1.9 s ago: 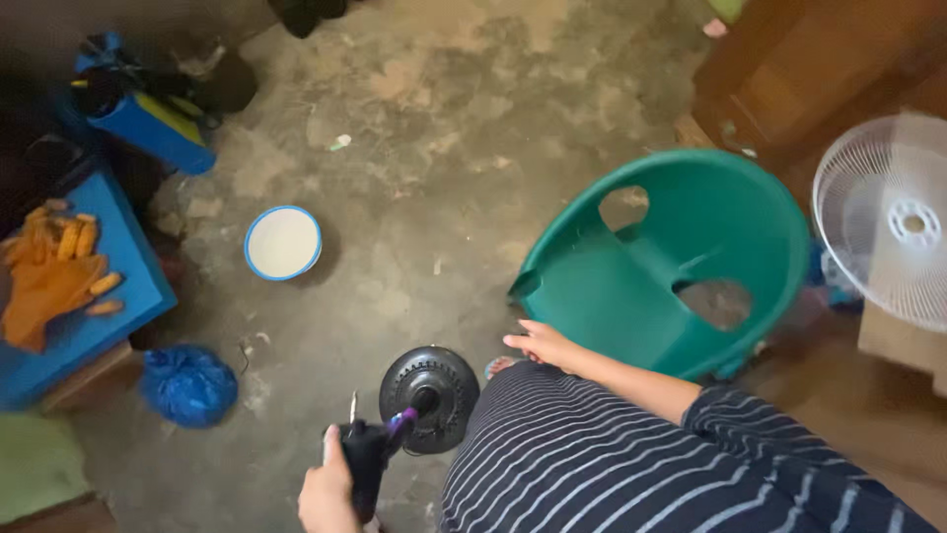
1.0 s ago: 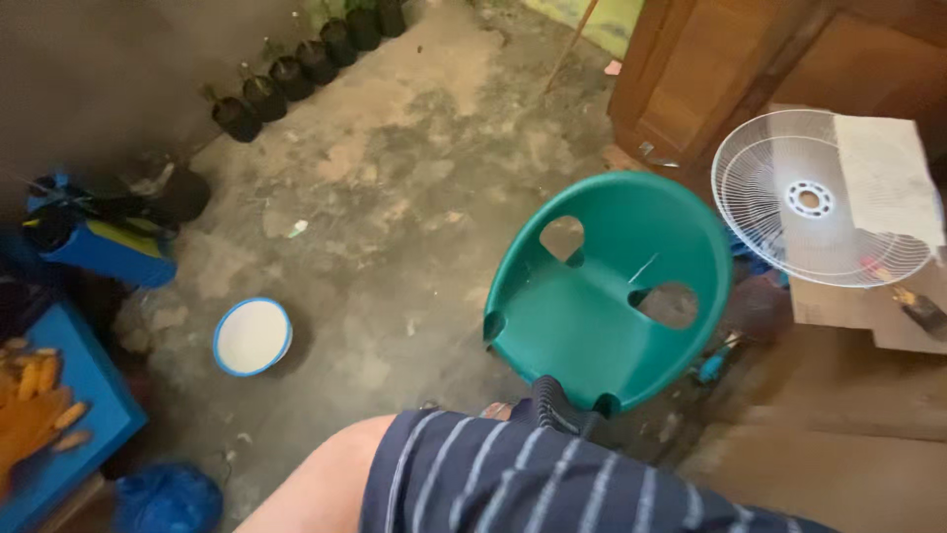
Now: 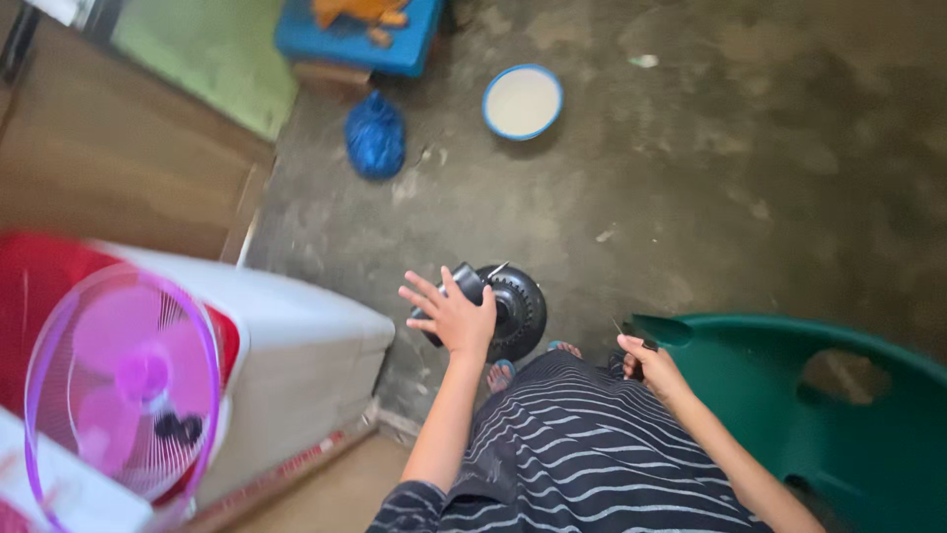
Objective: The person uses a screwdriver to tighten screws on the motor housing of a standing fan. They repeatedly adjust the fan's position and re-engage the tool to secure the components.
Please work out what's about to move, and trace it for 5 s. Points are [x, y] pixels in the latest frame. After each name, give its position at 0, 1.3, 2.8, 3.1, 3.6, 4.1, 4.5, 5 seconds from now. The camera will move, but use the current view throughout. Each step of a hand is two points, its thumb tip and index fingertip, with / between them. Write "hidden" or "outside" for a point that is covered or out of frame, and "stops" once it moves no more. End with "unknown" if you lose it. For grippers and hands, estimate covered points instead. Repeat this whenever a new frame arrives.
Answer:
black and purple standing fan: [485, 301] [469, 294] [496, 282] [501, 283] [515, 284] [512, 282] stops
T-handle screwdriver: [633, 346] [588, 247] [553, 278] [556, 285] [559, 286] [551, 278] [544, 279] [538, 283]
left hand: [489, 290]/[442, 268] [543, 289]/[550, 283] [500, 278]/[416, 284] [496, 293]/[417, 300] [500, 303]/[425, 309] [496, 314]/[429, 298] [483, 312]/[434, 297] [478, 307]/[432, 308]
right hand: [613, 330]/[614, 331] [596, 236]/[550, 228] [554, 293]/[556, 285] [559, 297]/[564, 292] [565, 297]/[577, 288] [554, 288]/[562, 280] [549, 291]/[554, 282] [540, 292]/[542, 284]

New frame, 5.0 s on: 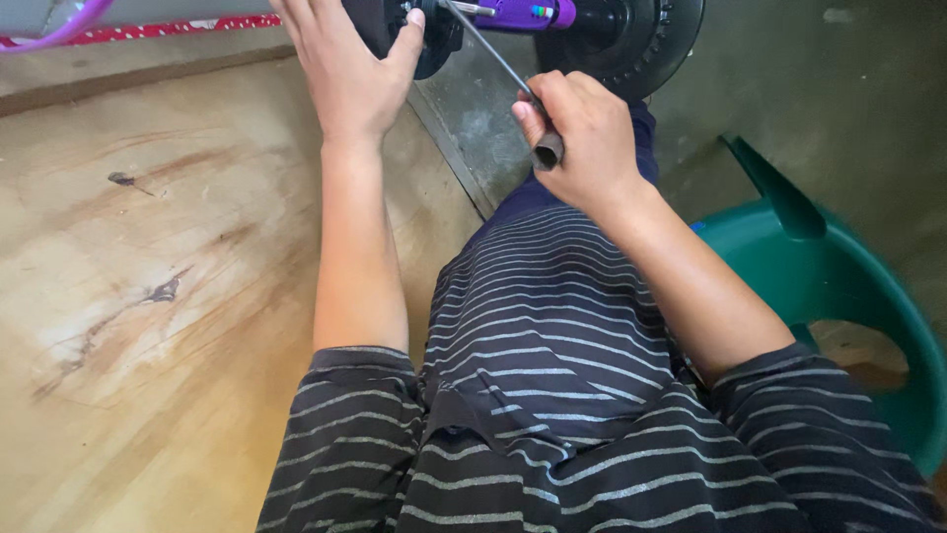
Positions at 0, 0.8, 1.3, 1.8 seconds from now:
black and purple standing fan: [488, 13] [486, 18] [495, 24] [385, 36]
T-handle screwdriver: [525, 92] [506, 86] [511, 80] [468, 81]
left hand: [415, 21]/outside [415, 29]/outside [421, 40]/outside [368, 41]/outside
right hand: [516, 108]/[530, 99] [500, 96]/[509, 93] [514, 95]/[526, 90] [473, 114]/[495, 108]

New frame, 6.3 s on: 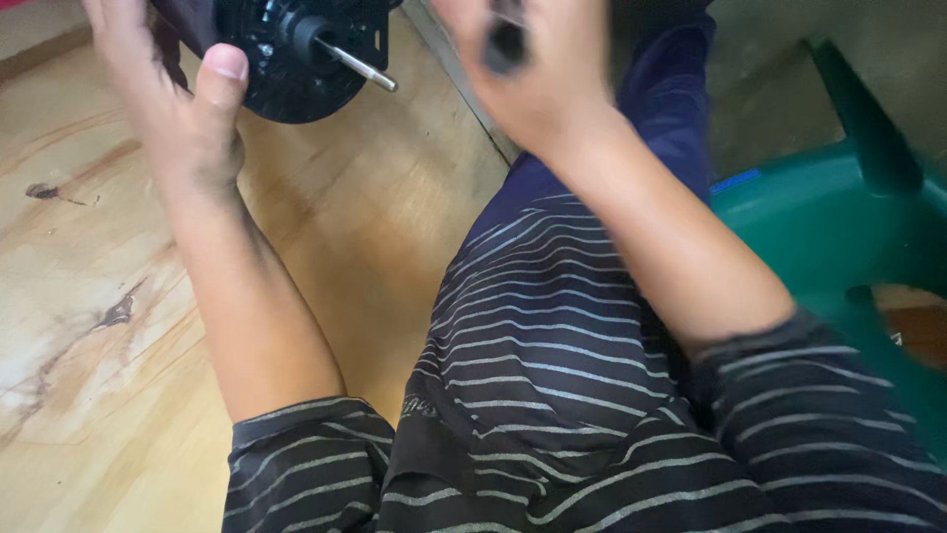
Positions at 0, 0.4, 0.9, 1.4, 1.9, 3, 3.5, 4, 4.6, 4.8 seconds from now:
black and purple standing fan: [303, 44] [311, 45] [324, 43] [325, 43] [346, 21] [312, 8] [304, 13] [301, 22] [305, 31] [308, 32]
T-handle screwdriver: [505, 33] [422, 151] [397, 128] [399, 129] [365, 119] [348, 99] [343, 109] [403, 44] [317, 83] [312, 87]
left hand: [236, 71]/outside [249, 56]/outside [265, 57]/outside [267, 54]/outside [285, 46]/outside [244, 30]/outside [244, 15]/outside [246, 23]/outside [242, 14]/outside [247, 8]/outside
right hand: outside/[455, 8] [429, 170]/[423, 160] [397, 146]/[397, 140] [406, 147]/[405, 143] [403, 145]/[374, 92] [354, 194]/outside [359, 157]/[343, 28] [431, 23]/[420, 24] [401, 138]/[296, 28] [369, 124]/[329, 64]

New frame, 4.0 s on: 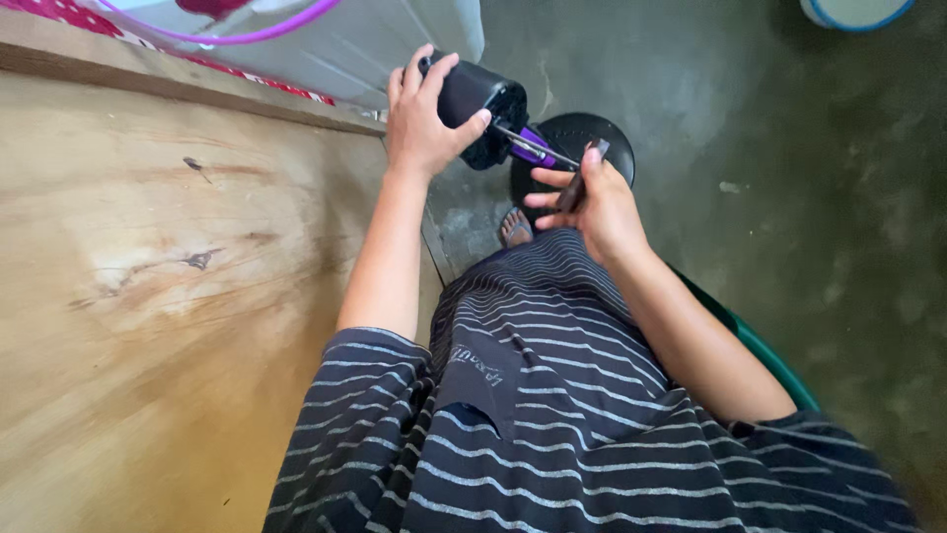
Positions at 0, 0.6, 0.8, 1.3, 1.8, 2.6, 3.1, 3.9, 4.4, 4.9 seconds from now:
black and purple standing fan: [512, 133] [507, 138] [509, 139] [509, 137] [512, 139] [517, 126] [534, 136] [548, 107] [585, 27] [582, 24]
T-handle screwdriver: [565, 161] [560, 153] [555, 154] [565, 150] [563, 153] [564, 151] [581, 155] [596, 105] [641, 43] [635, 55]
left hand: [484, 121]/[453, 61] [482, 117]/[451, 59] [488, 116]/[455, 59] [489, 113]/[456, 57] [492, 112]/[459, 55] [485, 105]/[450, 45] [485, 130]/[443, 81] [483, 119]/[441, 83] [540, 41]/outside [540, 59]/[476, 1]
right hand: [600, 156]/[568, 158] [583, 190]/[577, 130] [577, 177]/[574, 148] [585, 156]/[644, 90] [568, 173]/[596, 184] [579, 178]/[583, 146] [591, 169]/[620, 80] [605, 121]/[614, 127] [651, 40]/[642, 58] [671, 92]/[654, 53]

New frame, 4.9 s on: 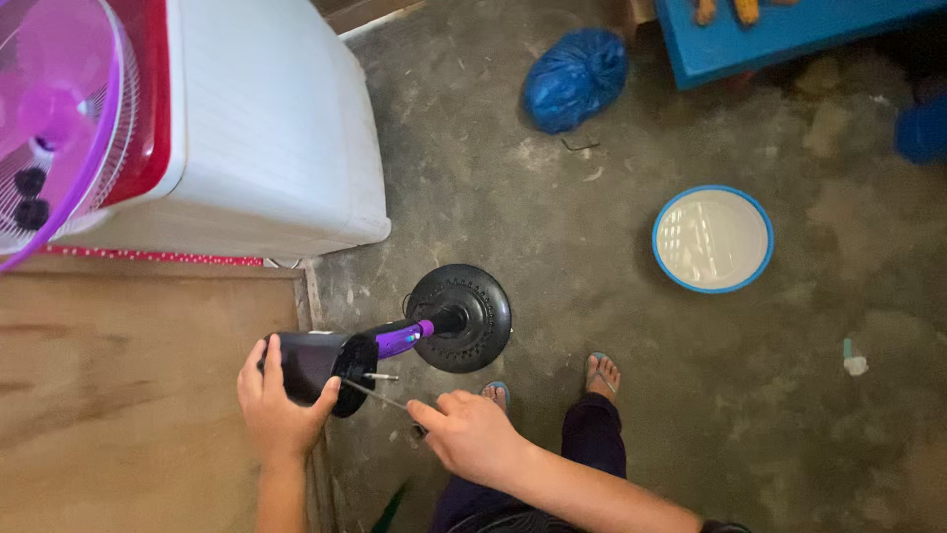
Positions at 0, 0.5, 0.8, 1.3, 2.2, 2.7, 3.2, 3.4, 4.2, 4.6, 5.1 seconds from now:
black and purple standing fan: [382, 345] [374, 342] [370, 332] [355, 337] [333, 342] [334, 343] [351, 342] [355, 342] [348, 342] [357, 340] [362, 339]
T-handle screwdriver: [398, 406] [409, 405] [422, 390] [417, 409] [397, 394] [431, 400] [379, 395] [375, 382] [368, 379] [384, 398] [378, 396]
left hand: [335, 378]/[272, 336] [339, 379]/[269, 333] [348, 381]/[285, 327] [348, 388]/[297, 333] [362, 391]/[302, 329] [347, 392]/[295, 331] [327, 386]/[278, 329] [325, 384]/[279, 326] [333, 382]/[289, 324] [338, 386]/[298, 324] [340, 381]/[296, 322]
right hand: [431, 440]/[412, 409] [414, 415]/[429, 397] [445, 379]/[430, 379] [424, 469]/[431, 397] [413, 441]/[390, 387] [441, 375]/[423, 373] [366, 445]/[375, 369] [407, 410]/[376, 378] [405, 404]/[372, 367] [389, 393]/[366, 388] [387, 418]/[369, 391]

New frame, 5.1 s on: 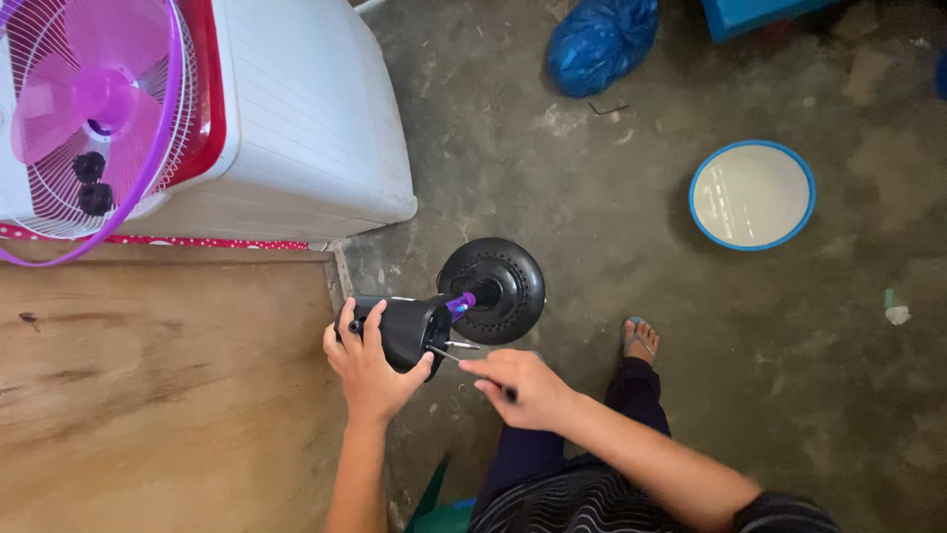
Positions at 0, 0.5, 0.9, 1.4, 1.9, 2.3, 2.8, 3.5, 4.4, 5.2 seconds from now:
black and purple standing fan: [444, 314] [454, 311] [447, 321] [438, 331] [433, 330] [435, 329] [439, 331] [424, 312] stops
T-handle screwdriver: [471, 367] [483, 374] [487, 383] [463, 384] [459, 377] [447, 369] [449, 382] [471, 346] [465, 343] [463, 344]
left hand: [428, 357]/[381, 303] [437, 353]/[400, 293] [435, 363]/[397, 303] [414, 361]/[377, 311] [419, 360]/[379, 310] [418, 359]/[378, 308] [427, 369]/[393, 313] [448, 351]/[396, 293] stops
right hand: [482, 387]/[462, 363] [493, 382]/[476, 369] [508, 371]/[518, 346] [474, 411]/[469, 383] [474, 400]/[471, 374] [465, 392]/[458, 367] [450, 392]/[441, 385] [478, 355]/[478, 348] [473, 354]/[469, 340] [476, 357]/[465, 339]

